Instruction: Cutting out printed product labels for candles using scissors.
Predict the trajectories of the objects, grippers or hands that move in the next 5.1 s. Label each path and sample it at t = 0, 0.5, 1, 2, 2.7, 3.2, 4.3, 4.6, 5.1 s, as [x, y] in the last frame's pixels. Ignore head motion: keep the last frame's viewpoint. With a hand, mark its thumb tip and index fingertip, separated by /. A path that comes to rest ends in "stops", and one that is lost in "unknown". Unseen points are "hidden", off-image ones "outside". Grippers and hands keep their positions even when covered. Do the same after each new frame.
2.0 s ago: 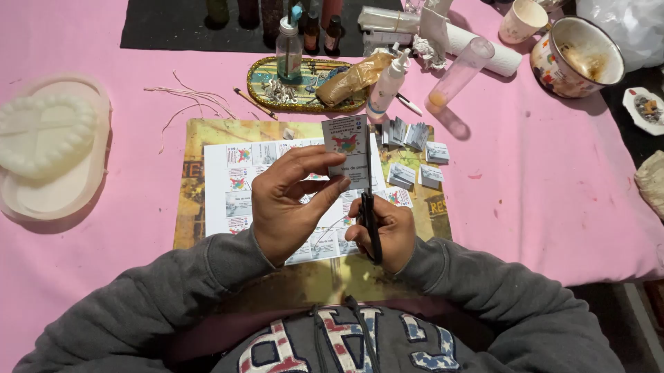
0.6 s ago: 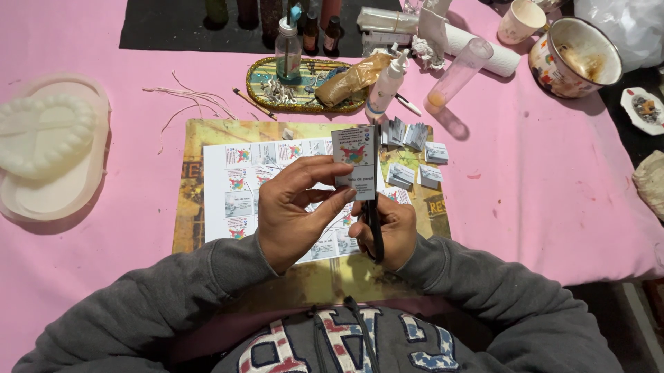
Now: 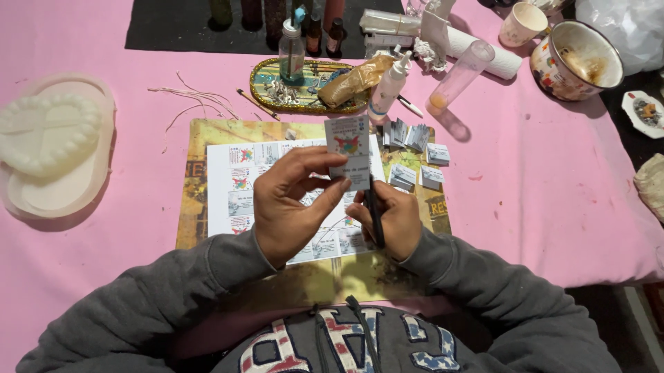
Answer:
black-handled scissors: [375, 207] [338, 236] stops
printed candle label: [349, 152] [348, 153] [356, 179] [354, 175] [389, 326] [378, 284] [378, 284] [378, 284] [374, 316]
left hand: [344, 186]/[343, 160] [340, 181]/[337, 133] [342, 192]/[350, 164] [341, 198]/[346, 175] [336, 194]/[334, 201] [329, 173]/[320, 183] [339, 188]/[329, 190] [338, 187]/[328, 186] [343, 193]/[332, 193]
right hand: [347, 208]/[357, 206] [355, 261]/[344, 217] [356, 199]/[352, 157] [362, 189]/[363, 158] [345, 211]/[331, 214] [396, 269]/[378, 246] [388, 274]/[369, 258] [383, 271]/[376, 263] [369, 327]/[367, 277]

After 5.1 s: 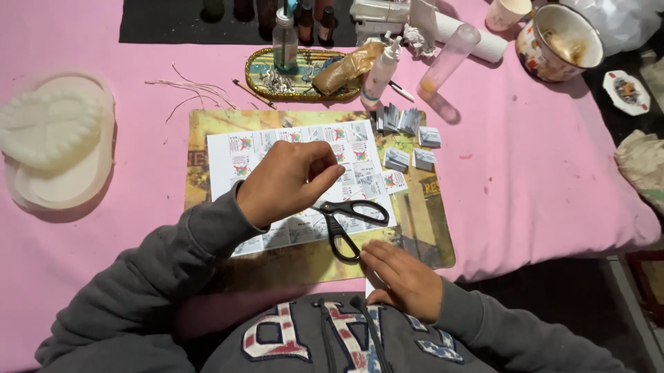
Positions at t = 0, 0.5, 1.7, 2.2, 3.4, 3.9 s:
printed candle label: [373, 287] [376, 184] [335, 131] [339, 135] [341, 142] [344, 147]
left hand: [341, 170]/[330, 171] [357, 184]/[363, 160] [328, 148]/[326, 132] [328, 149]/[331, 139] [328, 151]/[330, 143] [331, 155]/[331, 148]
right hand: [369, 300]/[365, 253] [392, 190]/[411, 167] [348, 139]/[351, 128] [350, 139]/[347, 129] [351, 144]/[351, 138] [355, 142]/[356, 139]

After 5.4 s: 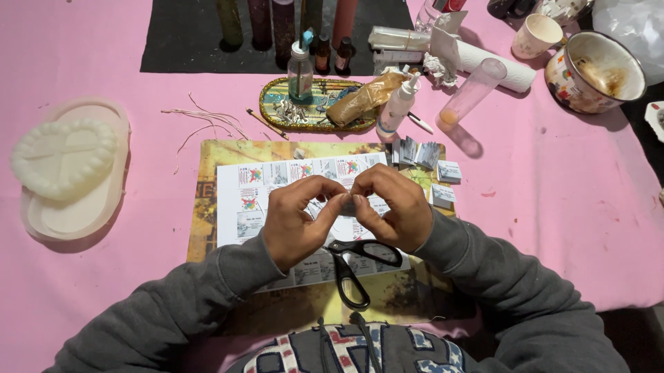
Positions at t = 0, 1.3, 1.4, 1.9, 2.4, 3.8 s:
printed candle label: [349, 203] [363, 193] [357, 205] [357, 207] [340, 191] [333, 204]
left hand: [344, 199]/[341, 193] [330, 183]/[329, 174] [348, 204]/[347, 189] [345, 204]/[345, 196] [325, 187]/[323, 187] [323, 180]/[308, 188]
right hand: [357, 201]/[360, 193] [382, 181]/[381, 180] [367, 197]/[370, 194] [370, 196]/[373, 195] [399, 172]/[395, 165] [437, 209]/[446, 195]

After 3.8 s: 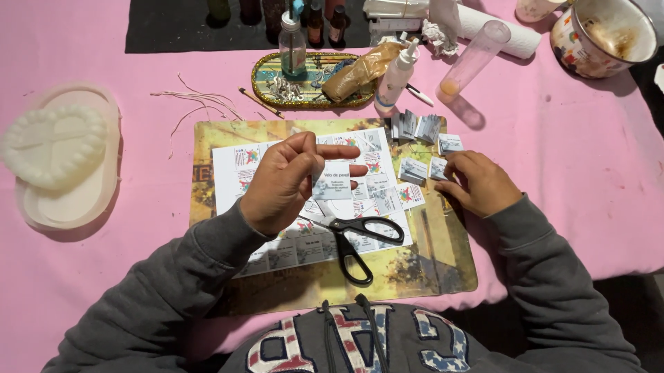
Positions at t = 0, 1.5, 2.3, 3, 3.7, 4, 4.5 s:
printed candle label: [332, 181] [339, 169] [344, 168] [356, 178] [356, 177] [357, 180] [455, 122]
folded candle label: [439, 169] [352, 203] [359, 204] [364, 182] [359, 179] [361, 181] [457, 124]
left hand: [320, 157]/[304, 166] [324, 150]/[342, 145] [323, 150]/[340, 144] [335, 163]/[350, 160] [350, 176]/[362, 170] [351, 177]/[361, 171] [338, 157]/[346, 164]
right hand: [439, 184]/[448, 169] [384, 227]/[371, 210] [385, 232]/[374, 218] [370, 209]/[374, 196] [356, 203]/[367, 192] [360, 195]/[372, 186] [463, 125]/[461, 120]

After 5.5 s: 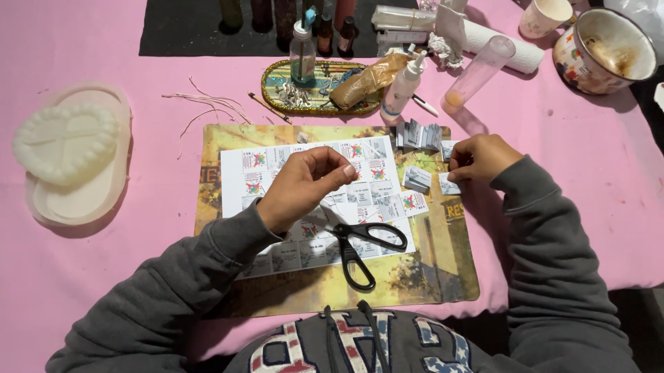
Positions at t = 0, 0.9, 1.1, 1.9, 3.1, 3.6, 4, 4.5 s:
black-handled scissors: [351, 237] [340, 234] [343, 237] [403, 190] [366, 213] [370, 207] [367, 210] [380, 211]
printed candle label: [410, 203] [410, 203] [410, 203] [378, 227] hidden [355, 220] stops
white paper piece: hidden hidden hidden [340, 211] [308, 193] [264, 170] hidden hidden
left hand: [349, 172]/[352, 173] [283, 205]/[291, 160] [286, 206]/[290, 179] [361, 272]/[370, 246] [290, 220]/[304, 195] [275, 190]/[277, 166] [261, 198]/[258, 161] [322, 224]/[324, 188]
right hand: [452, 179]/[456, 170] [341, 266]/[349, 210] [353, 253]/[353, 216] [394, 202]/[398, 201] [374, 231]/[365, 207] [374, 235]/[370, 206] [375, 233]/[373, 207] [375, 239]/[387, 206]

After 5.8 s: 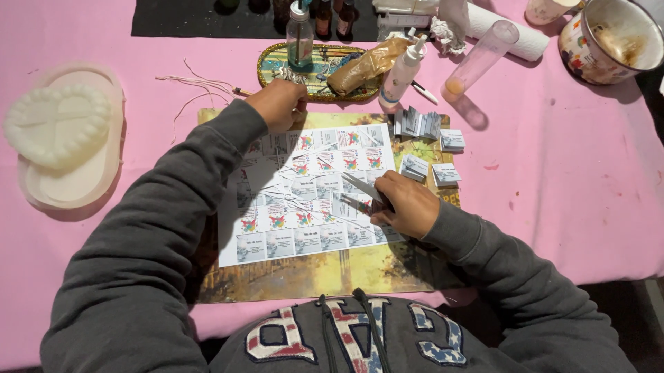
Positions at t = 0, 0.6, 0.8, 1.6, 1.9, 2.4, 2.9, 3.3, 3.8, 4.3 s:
black-handled scissors: [379, 198] [377, 206] [375, 204] [398, 187] [426, 162] [352, 258] [373, 200] [364, 191] [379, 205] [379, 202]
printed candle label: [358, 205] [358, 205] [358, 205] [362, 202] [340, 167] [316, 146] [317, 144] [315, 142] [325, 154] [340, 168]
left hand: [297, 118]/[301, 107] [299, 87]/[303, 86] [321, 180]/[321, 171] [356, 215]/[351, 197] [336, 176]/[331, 173] [315, 158]/[309, 127] [304, 148]/[305, 130] [302, 145]/[301, 129] [317, 162]/[313, 145] [329, 177]/[327, 160]
right hand: [374, 223]/[382, 197] [376, 218]/[385, 205] [380, 219]/[382, 204] [394, 207]/[394, 197] [421, 122]/[408, 137] [348, 276]/[345, 286] [370, 206]/[348, 203] [377, 195]/[349, 177] [397, 249]/[356, 211] [389, 239]/[359, 213]

